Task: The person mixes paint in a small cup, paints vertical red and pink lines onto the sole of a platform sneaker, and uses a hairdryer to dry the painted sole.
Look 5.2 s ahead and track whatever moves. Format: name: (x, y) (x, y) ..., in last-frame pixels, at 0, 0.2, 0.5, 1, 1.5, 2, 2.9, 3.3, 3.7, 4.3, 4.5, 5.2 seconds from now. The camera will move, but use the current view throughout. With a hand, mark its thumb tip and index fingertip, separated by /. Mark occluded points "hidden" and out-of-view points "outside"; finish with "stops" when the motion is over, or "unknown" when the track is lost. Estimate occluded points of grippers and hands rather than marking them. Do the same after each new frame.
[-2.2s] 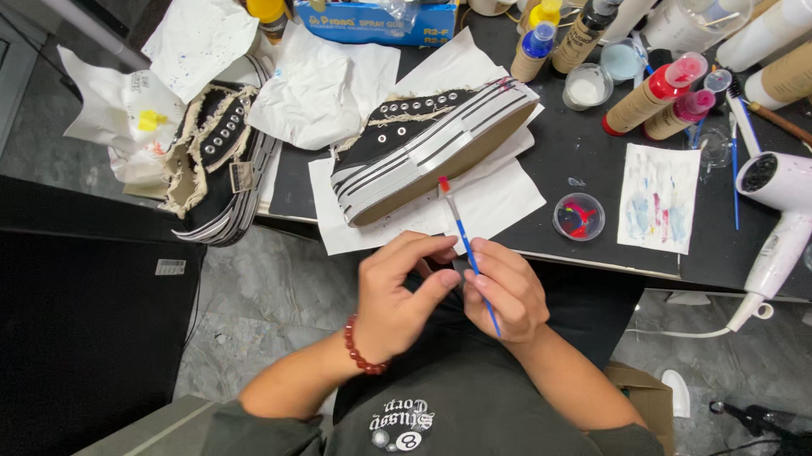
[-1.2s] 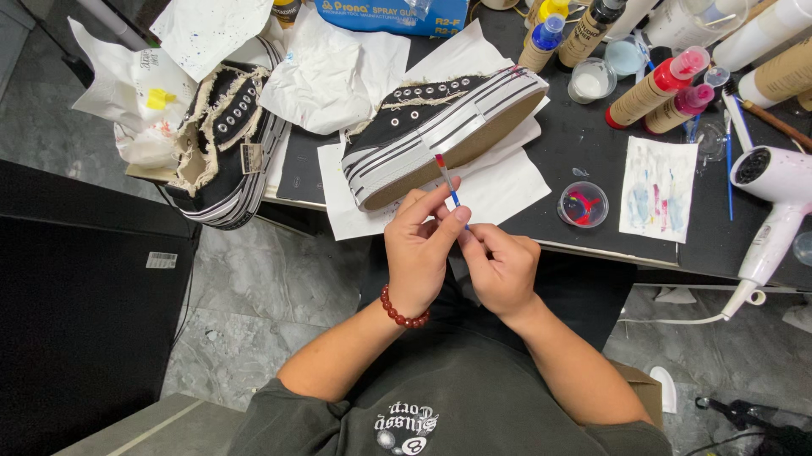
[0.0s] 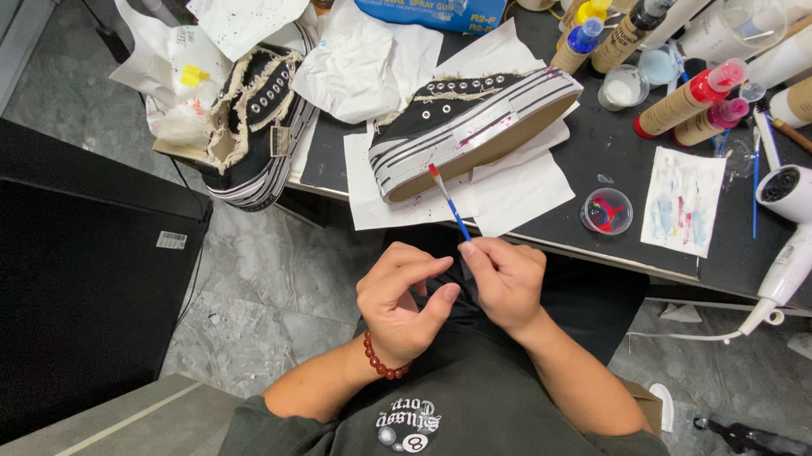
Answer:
blue paintbrush with red tip: (463, 229) (451, 238) (464, 242) (532, 220) (495, 218) (452, 247) (440, 249) (441, 246) (443, 250) (437, 243) (476, 246) (496, 220)
left hand: (450, 278)/(442, 255) (436, 247)/(431, 222) (457, 231)/(457, 212) (530, 210)/(531, 185) (487, 229)/(480, 192) (436, 251)/(431, 224) (418, 250)/(411, 224) (420, 256)/(416, 236) (424, 237)/(420, 218) (409, 248)/(405, 226) (458, 243)/(456, 212) (465, 239)/(465, 219)
right hand: (467, 243)/(466, 245) (457, 254)/(455, 254) (467, 260)/(464, 259) (532, 227)/(527, 230) (500, 228)/(496, 237) (456, 252)/(457, 256) (445, 254)/(446, 261) (445, 256)/(448, 260) (442, 256)/(449, 260) (442, 253)/(447, 257) (478, 254)/(482, 258) (501, 233)/(504, 239)

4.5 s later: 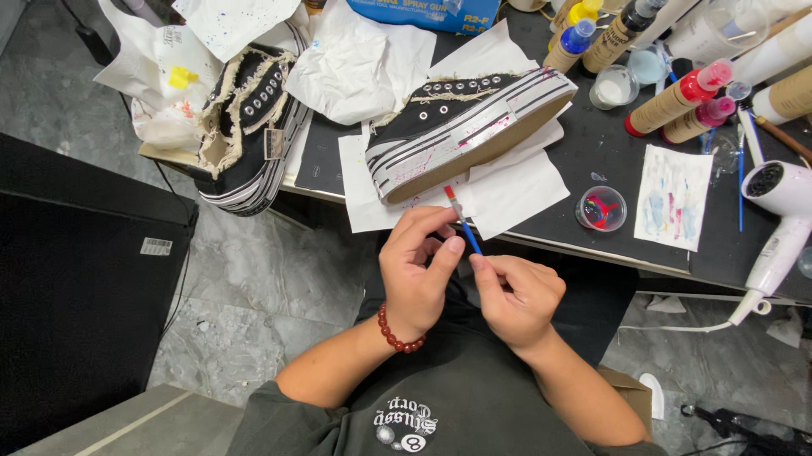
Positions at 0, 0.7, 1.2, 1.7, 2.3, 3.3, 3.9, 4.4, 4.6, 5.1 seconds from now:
blue paintbrush with red tip: (476, 246) (494, 219) (491, 215) (530, 217) (507, 213) (511, 222) (530, 195) (471, 239) (473, 209) (504, 257)
left hand: (458, 243)/(455, 212) (465, 238)/(465, 218) (461, 251)/(462, 242) (522, 209)/(525, 180) (490, 206)/(493, 177) (505, 208)/(507, 178) (499, 226)/(501, 217) (466, 221)/(465, 201) (469, 241)/(467, 225) (388, 90)/(383, 92)
right hand: (477, 254)/(482, 257) (499, 232)/(502, 239) (494, 223)/(498, 235) (530, 230)/(535, 241) (509, 226)/(513, 239) (512, 230)/(516, 238) (533, 207)/(526, 207) (471, 248)/(472, 247) (475, 218)/(475, 218) (506, 270)/(499, 271)

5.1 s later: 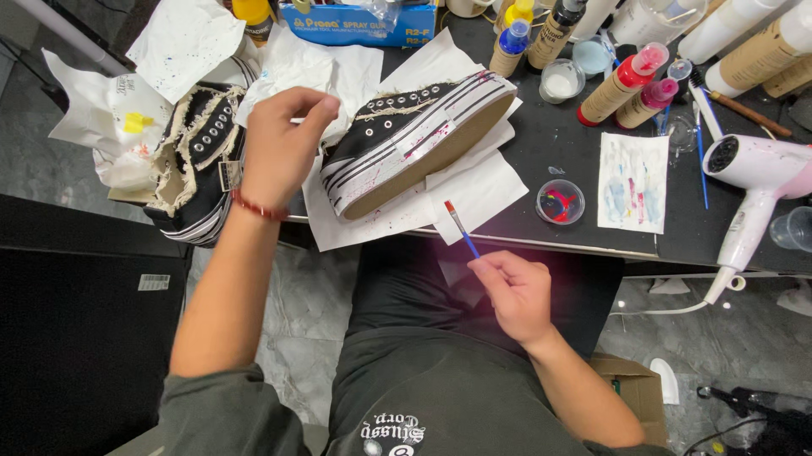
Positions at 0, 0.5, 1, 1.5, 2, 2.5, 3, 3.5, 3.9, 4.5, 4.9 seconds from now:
black platform sneaker with paint-splattered toe: (417, 142) (421, 147) (432, 132) (425, 125) (412, 122) (414, 122) (373, 60) (385, 92) (397, 120) (409, 129) (426, 127)
blue paintbrush with red tip: (476, 252) (514, 257) (523, 247) (438, 210) (435, 194) (433, 195) (430, 220) (434, 240) (444, 288) (470, 279) (563, 248)
left hand: (334, 103)/(332, 106) (398, 125)/(380, 140) (392, 112)/(363, 135) (382, 100)/(354, 126) (360, 109)/(353, 125) (350, 107)/(353, 118) (307, 42)/(312, 60) (363, 80)/(335, 79) (387, 130)/(355, 132) (388, 153)/(371, 145) (392, 157)/(377, 149)
right hand: (478, 265)/(473, 266) (513, 268)/(506, 269) (521, 259)/(515, 254) (444, 223)/(453, 212) (440, 201)/(448, 193) (438, 204)/(444, 195) (441, 222)/(434, 204) (443, 245)/(447, 239) (455, 291)/(459, 287) (477, 285)/(474, 285) (562, 257)/(559, 251)

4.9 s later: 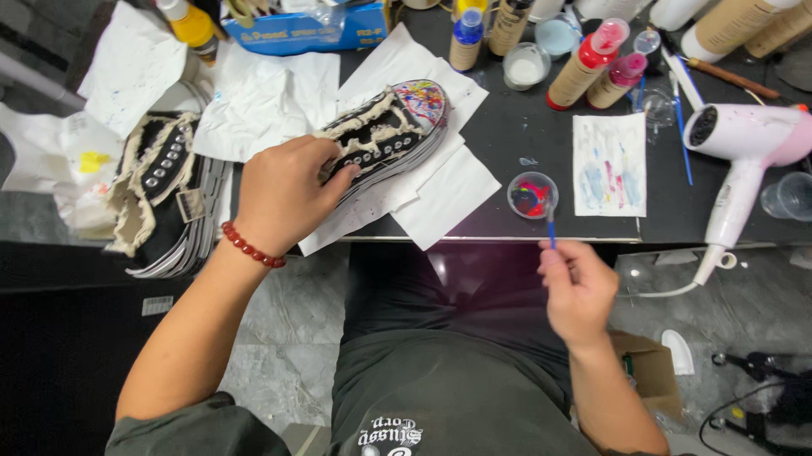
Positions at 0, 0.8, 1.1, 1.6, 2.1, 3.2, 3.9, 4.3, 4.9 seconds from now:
black platform sneaker with paint-splattered toe: (368, 146) (377, 144) (368, 139) (326, 122) (379, 173) (390, 201) (373, 181) (393, 214) (384, 202)
blue paintbrush with red tip: (552, 237) (732, 105) (585, 217) stops
white and pink hairdryer: (751, 146) (751, 146) (754, 141) (743, 186) (602, 179) (573, 235) (559, 292) (616, 225) (622, 152)
left hand: (352, 170)/(336, 164) (373, 169)/(339, 174) (363, 141)/(349, 148) (296, 81)/(281, 109) (326, 165)/(332, 193) (334, 186)/(360, 205) (312, 195)/(319, 212) (322, 222)/(336, 228) (324, 229)/(329, 244)
right hand: (548, 250)/(545, 243) (665, 192)/(673, 177) (708, 209)/(762, 192) (717, 241)/(740, 228) (575, 226)/(618, 215) (587, 242)/(613, 227) (559, 247)/(592, 220) (601, 208)/(655, 168) (599, 212)/(651, 176)

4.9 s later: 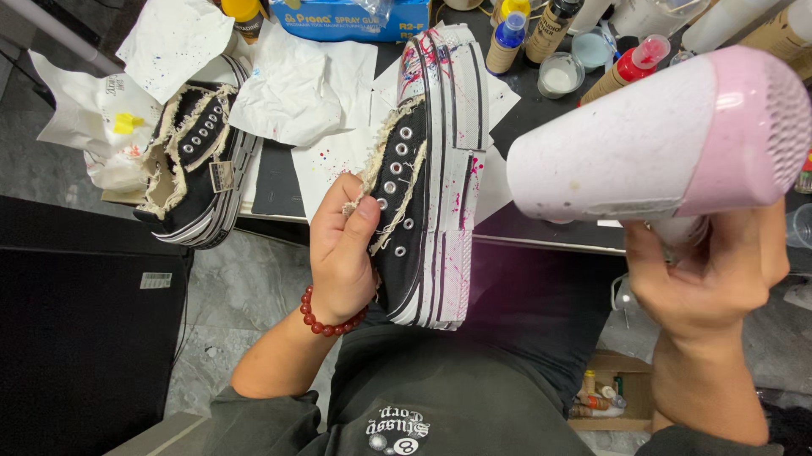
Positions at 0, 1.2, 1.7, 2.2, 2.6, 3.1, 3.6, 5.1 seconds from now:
black platform sneaker with paint-splattered toe: (429, 184) (466, 219) (452, 222) (456, 225) (455, 221) (430, 195) (429, 188) (442, 253)
white and pink hairdryer: (666, 149) (635, 252) (621, 193) (589, 212) (649, 175) (596, 280) (630, 233) (721, 116)
left hand: (370, 204)/(371, 219) (411, 245)/(410, 254) (393, 211)/(410, 212) (401, 199)/(422, 195) (403, 208)/(407, 229) (383, 234)/(389, 244) (397, 263)/(391, 274) (397, 312)/(381, 313)
right hand: (630, 211)/(685, 178) (678, 232)/(719, 205) (652, 198)/(683, 171) (616, 203)/(646, 183) (634, 209)/(671, 195) (610, 250)/(636, 238) (614, 227)/(648, 215) (686, 182)/(751, 163)

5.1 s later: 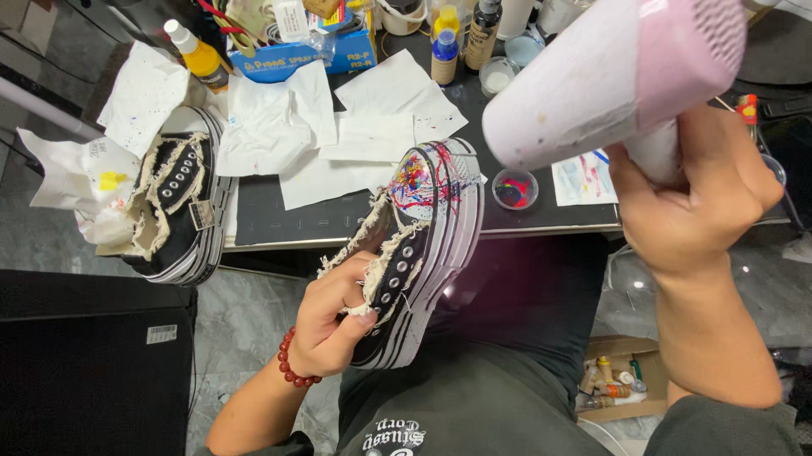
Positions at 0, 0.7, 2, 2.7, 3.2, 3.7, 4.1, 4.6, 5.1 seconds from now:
black platform sneaker with paint-splattered toe: (406, 251) (382, 186) (377, 147) (365, 177) (376, 197) (374, 209) (364, 218) (342, 230) (342, 256)
white and pink hairdryer: (622, 82) (581, 150) (591, 231) (632, 191) (575, 206) (564, 189) (570, 184) (611, 205) (620, 186)
left hand: (371, 312)/(357, 316) (335, 177)/(333, 195) (323, 148)/(335, 140) (360, 181)/(344, 181) (377, 240)/(373, 230) (366, 191)/(349, 204) (322, 202)/(345, 206) (296, 240)/(324, 222) (373, 316)/(372, 292)
right hand: (610, 147)/(655, 119) (576, 195)/(597, 176) (566, 255)/(592, 232) (600, 228)/(631, 210) (559, 242)/(586, 229) (549, 230)/(582, 215) (556, 225)/(586, 212) (572, 241)/(605, 225) (592, 229)/(632, 201)

